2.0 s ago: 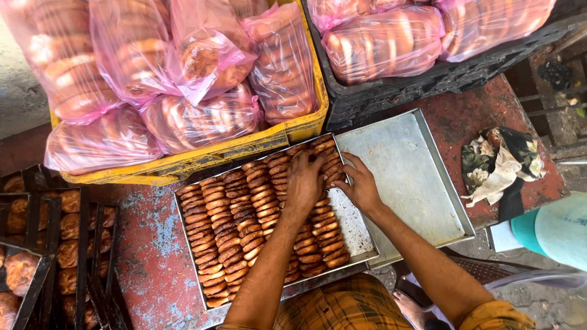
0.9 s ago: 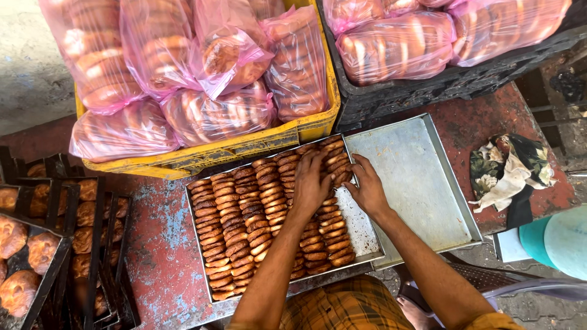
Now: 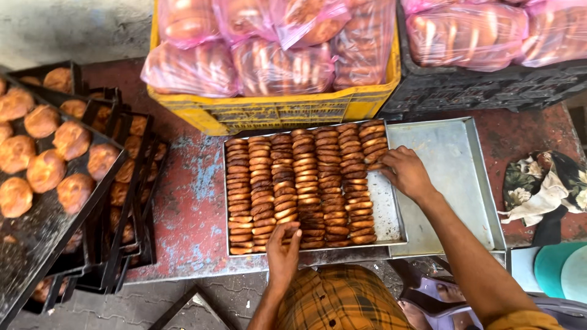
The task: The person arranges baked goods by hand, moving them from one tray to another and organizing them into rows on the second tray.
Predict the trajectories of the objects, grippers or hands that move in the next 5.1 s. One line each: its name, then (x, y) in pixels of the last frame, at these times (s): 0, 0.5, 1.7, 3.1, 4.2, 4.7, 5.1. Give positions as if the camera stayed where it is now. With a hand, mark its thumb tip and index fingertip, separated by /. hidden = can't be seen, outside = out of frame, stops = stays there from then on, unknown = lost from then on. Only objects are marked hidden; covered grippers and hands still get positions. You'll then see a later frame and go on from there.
stack of golden buns: hidden hidden (73, 162) (47, 154) (46, 197) (10, 205) (21, 211)
round brown bun: (374, 165) (336, 179) hidden hidden (265, 174) stops
left hand: (299, 232)/(298, 225) (303, 195)/(296, 182) (39, 199)/(16, 174) outside outside outside outside
right hand: (383, 173)/(385, 165) (349, 172)/(347, 170) (79, 177)/(59, 149) (47, 173)/(34, 145) (45, 221)/(33, 190) (38, 240)/outside (38, 246)/outside

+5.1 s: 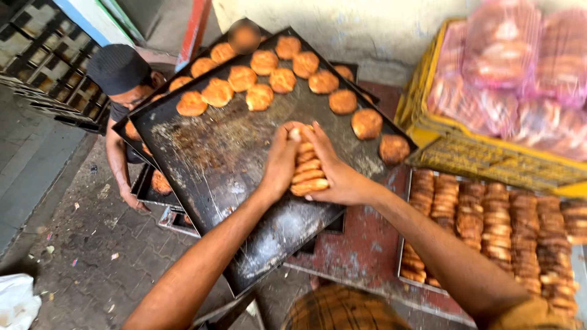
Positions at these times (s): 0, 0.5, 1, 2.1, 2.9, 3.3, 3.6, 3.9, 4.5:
stack of golden buns: (307, 163) (338, 163) (547, 249) outside outside (585, 279) outside outside (569, 277)
left hand: (293, 131)/(299, 125) (323, 117)/(337, 124) (567, 215)/(549, 208) outside outside (573, 308)/outside (586, 312)/outside (578, 306)/(577, 296) (581, 310)/outside
right hand: (307, 198)/(307, 125) (330, 203)/(337, 128) (518, 276)/(570, 213) (570, 309)/outside outside (585, 315)/outside (586, 315)/outside outside outside

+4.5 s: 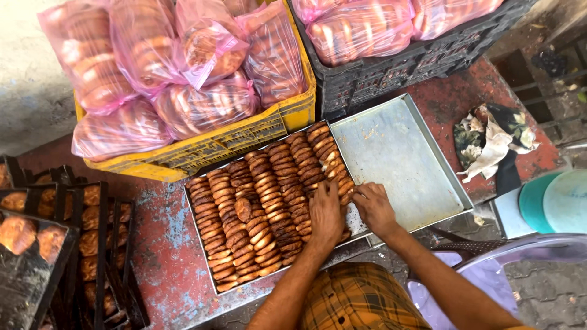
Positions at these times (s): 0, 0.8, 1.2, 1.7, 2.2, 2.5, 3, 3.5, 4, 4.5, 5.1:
small stack of golden buns: hidden hidden hidden hidden outside outside outside outside outside outside (30, 296)
left hand: (346, 209)/(335, 185) (347, 208)/(338, 182) (331, 235)/(320, 211) outside/(97, 317) outside outside outside outside outside outside outside
right hand: (357, 201)/(353, 197) (361, 200)/(359, 188) (354, 202)/(361, 188) (187, 225)/(176, 216) (5, 253)/outside outside outside outside outside outside (56, 316)/(53, 237)

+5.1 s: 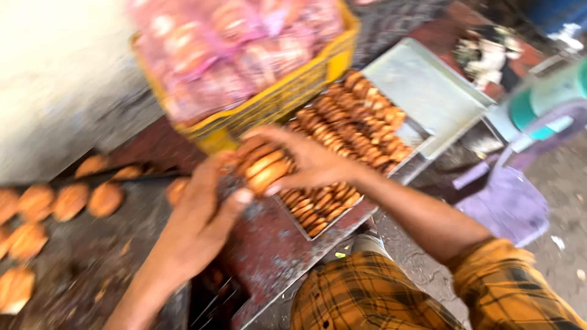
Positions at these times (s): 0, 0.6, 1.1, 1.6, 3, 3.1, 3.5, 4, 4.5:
small stack of golden buns: (261, 166) (429, 132) (419, 131) (414, 130) hidden hidden hidden (405, 126) (405, 126)
round golden bun: (14, 290) (14, 290) (14, 290) (14, 290) (14, 290) (14, 290) (10, 273) (133, 185) (414, 98)
left hand: (245, 192)/(232, 158) (414, 126)/(417, 107) (435, 135)/(408, 114) (431, 137)/(413, 111) (164, 312)/(146, 300) outside (28, 280)/outside (144, 194)/(103, 174) (414, 120)/(400, 99)
right hand: (273, 194)/(250, 134) (436, 146)/(419, 121) (425, 145)/(414, 111) (424, 146)/(413, 111) (166, 191)/(146, 184) (179, 195)/(157, 190) (192, 190)/(172, 178) (187, 164)/(166, 147) (422, 105)/(413, 91)

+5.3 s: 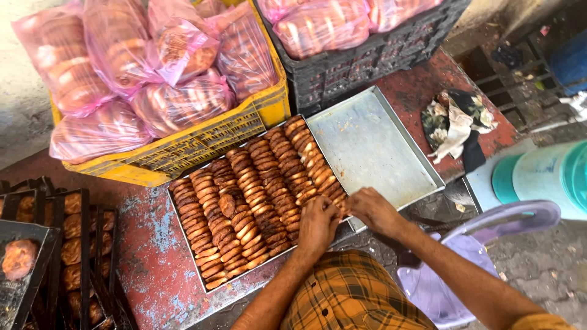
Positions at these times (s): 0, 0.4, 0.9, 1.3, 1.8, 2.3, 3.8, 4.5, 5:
round brown bun: (227, 205) (227, 205) (227, 205) (227, 205) (217, 209) (224, 199) (170, 187) (166, 197) (167, 203)
silver tray with rows of buns: (262, 202) (262, 202) (262, 202) (262, 202) (253, 205) (251, 207) (240, 215) stops
left hand: (340, 220)/(338, 213) (340, 220)/(337, 212) (279, 253)/(275, 242) (185, 278)/(187, 277) (187, 278)/(192, 270) (190, 279)/(192, 281) (167, 220)/(149, 209) (169, 216)/(163, 211) (168, 227)/(168, 220)
right hand: (349, 216)/(346, 210) (350, 217)/(347, 213) (270, 205)/(267, 194) (230, 222)/(215, 208) (224, 218)/(219, 211) (224, 210)/(223, 193) (170, 192)/(164, 183) (171, 198)/(164, 190) (175, 205)/(168, 199)

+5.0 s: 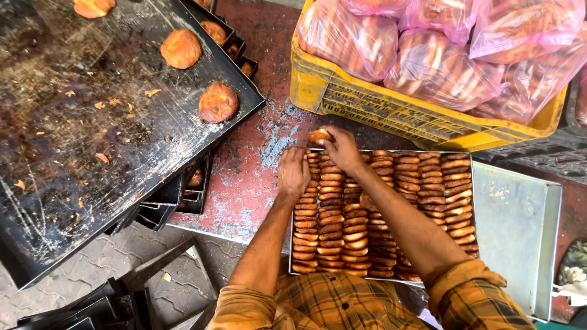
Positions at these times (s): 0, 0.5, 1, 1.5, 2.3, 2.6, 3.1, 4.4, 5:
round brown bun: (319, 138) (310, 146) (309, 147) stops
round brown bun: (368, 201) (368, 201) (371, 197) (373, 193) (341, 242) (283, 290) (273, 301) (266, 287) (264, 294)
left hand: (303, 158)/(306, 152) (303, 163)/(307, 149) (299, 159)/(296, 146) (317, 225)/(304, 195) (300, 269)/(302, 247) (297, 271)/(302, 256) (297, 260)/(304, 248) (291, 249)/(292, 232) (291, 255)/(285, 233)
right hand: (321, 144)/(319, 133) (317, 147)/(311, 138) (316, 150)/(312, 135) (370, 201)/(369, 184) (348, 235)/(348, 225) (309, 276)/(311, 263) (304, 273)/(300, 257) (297, 259)/(292, 244) (300, 253)/(301, 240)

